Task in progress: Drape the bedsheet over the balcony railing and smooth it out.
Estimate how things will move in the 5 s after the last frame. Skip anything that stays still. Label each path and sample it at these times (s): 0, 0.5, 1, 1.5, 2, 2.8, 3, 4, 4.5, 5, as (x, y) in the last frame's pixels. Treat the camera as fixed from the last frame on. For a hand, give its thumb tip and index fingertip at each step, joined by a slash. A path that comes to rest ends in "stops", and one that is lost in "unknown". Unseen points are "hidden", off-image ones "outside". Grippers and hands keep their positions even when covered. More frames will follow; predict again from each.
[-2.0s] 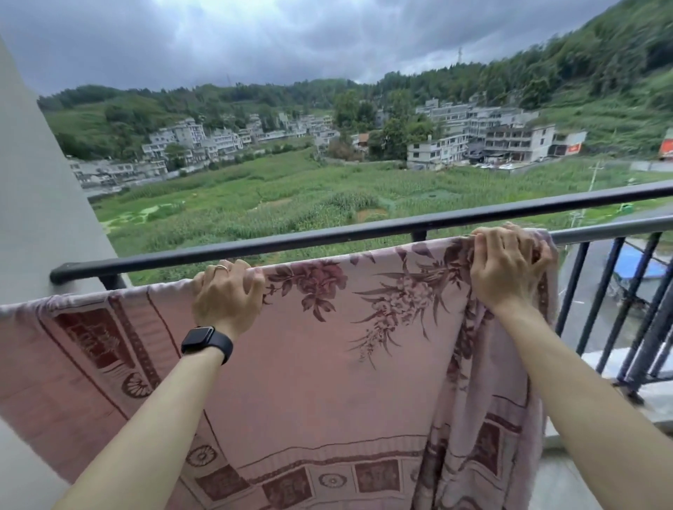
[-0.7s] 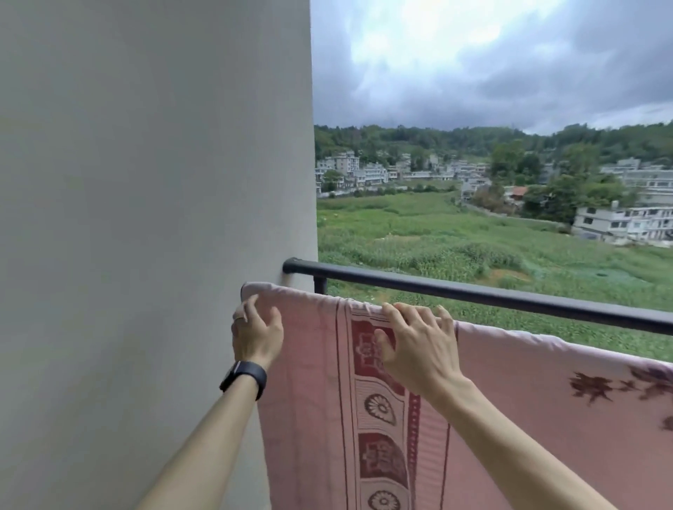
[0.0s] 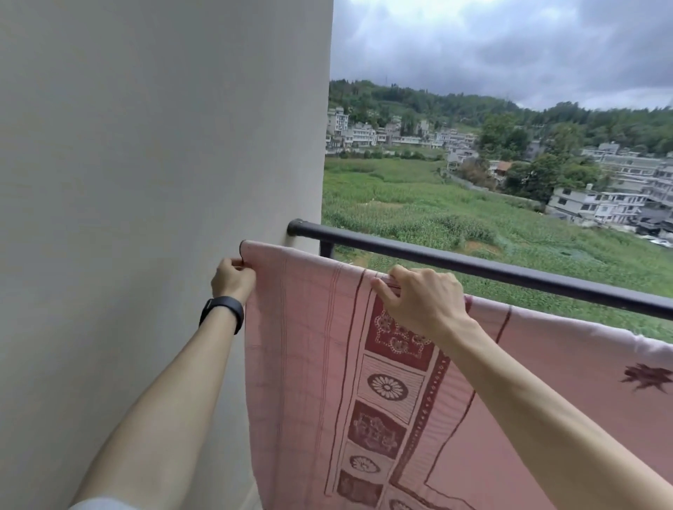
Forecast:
pink floral bedsheet: (473, 410) (547, 455) outside outside outside outside outside outside outside hidden
left hand: (248, 265)/(247, 264) (325, 249)/(311, 229) outside outside outside outside outside outside outside unknown
right hand: (374, 276)/(397, 291) (472, 307)/(479, 302) outside outside outside unknown

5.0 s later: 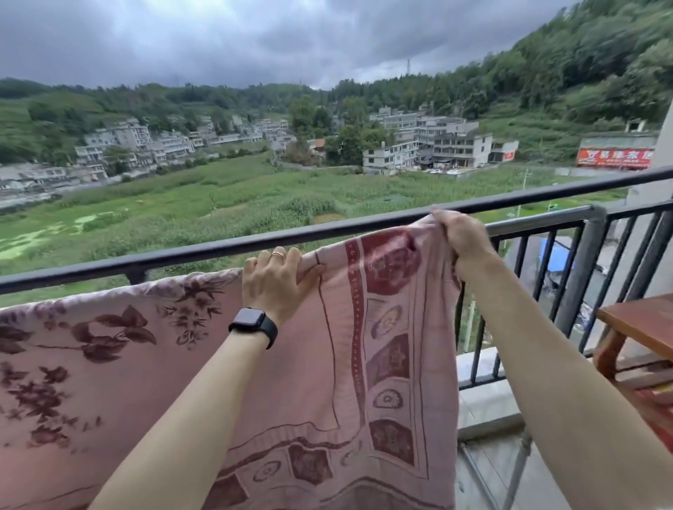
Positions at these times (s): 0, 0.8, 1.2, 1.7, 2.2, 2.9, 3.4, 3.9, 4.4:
pink floral bedsheet: (210, 389) (298, 343) (331, 334) (413, 324) (453, 333) (482, 331) (494, 323) (470, 335) (485, 327)
left hand: (318, 268)/(292, 266) (414, 246)/(383, 249) (431, 245)/(396, 234) (463, 231)/(431, 243) (545, 224)/(505, 226) (560, 227)/(529, 224) (597, 240)/(584, 234) (540, 228)/(520, 216) (580, 211)/(552, 202)
right hand: (430, 208)/(424, 217) (478, 218)/(476, 229) (497, 236)/(491, 254) (613, 175)/(613, 184) (612, 196)/(605, 198) (614, 197)/(601, 226) (624, 228)/(613, 237) (617, 203)/(608, 215) (615, 223)/(592, 236)

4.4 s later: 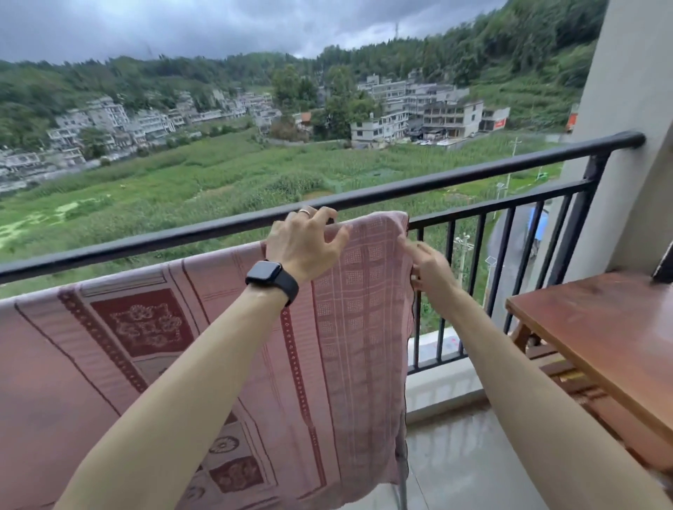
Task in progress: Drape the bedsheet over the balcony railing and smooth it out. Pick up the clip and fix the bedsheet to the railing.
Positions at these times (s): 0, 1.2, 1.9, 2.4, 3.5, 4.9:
pink floral bedsheet: (210, 379) (278, 344) (288, 342) (281, 347) (297, 330) hidden
left hand: (346, 226)/(333, 213) (416, 206)/(413, 200) (416, 206)/(412, 200) (416, 209)/(413, 203) (434, 215)/(425, 212) outside
right hand: (399, 237)/(392, 249) (393, 350)/(401, 346) (404, 391)/(412, 350) (395, 384)/(402, 394) (412, 257)/(416, 252) outside

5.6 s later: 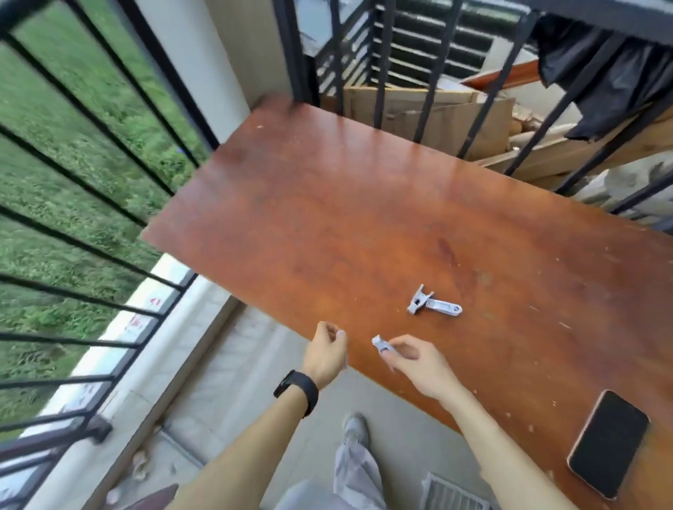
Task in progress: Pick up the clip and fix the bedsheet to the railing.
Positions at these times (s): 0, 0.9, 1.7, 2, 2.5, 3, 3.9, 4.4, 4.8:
light gray plastic clip: (384, 346) outside hidden hidden hidden hidden hidden hidden hidden
light gray plastic clip: (338, 347) outside hidden hidden hidden hidden outside outside outside
left hand: (340, 332)/(342, 336) outside unknown
right hand: (382, 350)/(384, 351) outside unknown

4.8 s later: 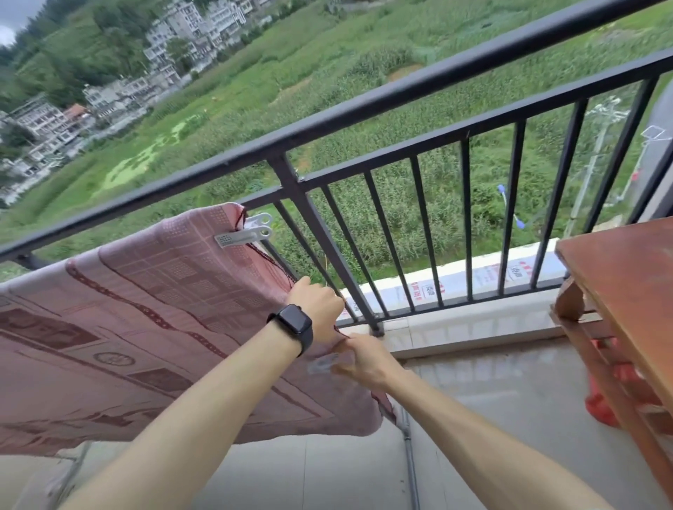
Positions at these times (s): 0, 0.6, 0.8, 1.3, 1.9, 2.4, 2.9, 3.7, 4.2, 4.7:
pink floral bedsheet: (158, 336) (168, 337) (166, 338) (149, 346) (135, 355) (272, 354) stops
light gray plastic clip: (324, 364) (366, 338) (346, 335) (340, 333) (340, 338) stops
light gray plastic clip: hidden hidden hidden hidden hidden outside outside outside (511, 351) outside
light gray plastic clip: hidden hidden hidden hidden hidden outside outside outside (575, 348) (185, 474)
left hand: (330, 308)/(324, 315) (326, 301)/(328, 314) (333, 306)/(331, 317) (333, 305)/(333, 315) (331, 346)/(332, 346) (477, 385)/(480, 379) outside outside (525, 362)/(511, 350) (145, 503)/(136, 496)
right hand: (330, 370)/(334, 356) (378, 347)/(383, 347) (356, 339)/(361, 338) (345, 341)/(351, 322) (377, 346)/(369, 336) (597, 454)/(589, 441) outside outside (572, 365)/(584, 370) (198, 481)/(196, 470)

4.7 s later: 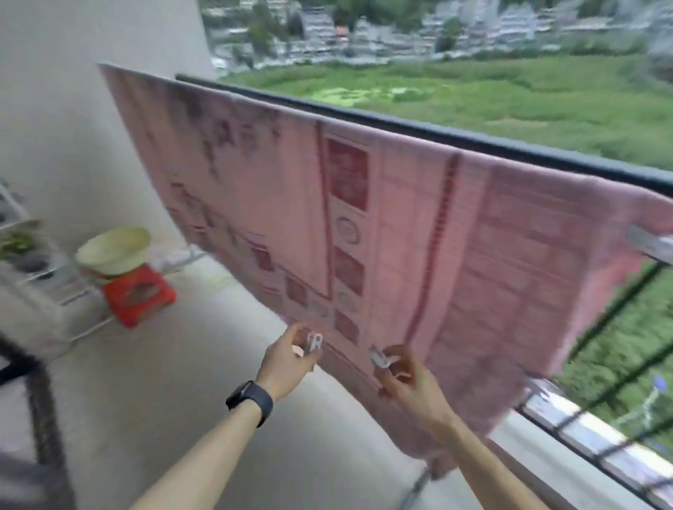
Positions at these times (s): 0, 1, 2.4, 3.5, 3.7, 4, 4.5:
pink floral bedsheet: (316, 231) (316, 231) (118, 95) (117, 98) (116, 99) stops
light gray plastic clip: (313, 343) (98, 169) (75, 87) (102, 86) (103, 86) (101, 88) (107, 97)
light gray plastic clip: (380, 359) (145, 160) (88, 50) (93, 56) (93, 56) (96, 63) (90, 60)
left hand: (321, 345)/(316, 334) (106, 164)/(96, 160) (78, 87)/(83, 89) (108, 79)/(117, 84) (112, 82)/(116, 86) (108, 82)/(112, 86) (113, 90)/(118, 95)
right hand: (377, 371)/(382, 364) (149, 164)/(143, 162) (86, 54)/(97, 56) (99, 62)/(98, 61) (99, 64)/(97, 61) (102, 68)/(104, 65) (91, 62)/(97, 62)

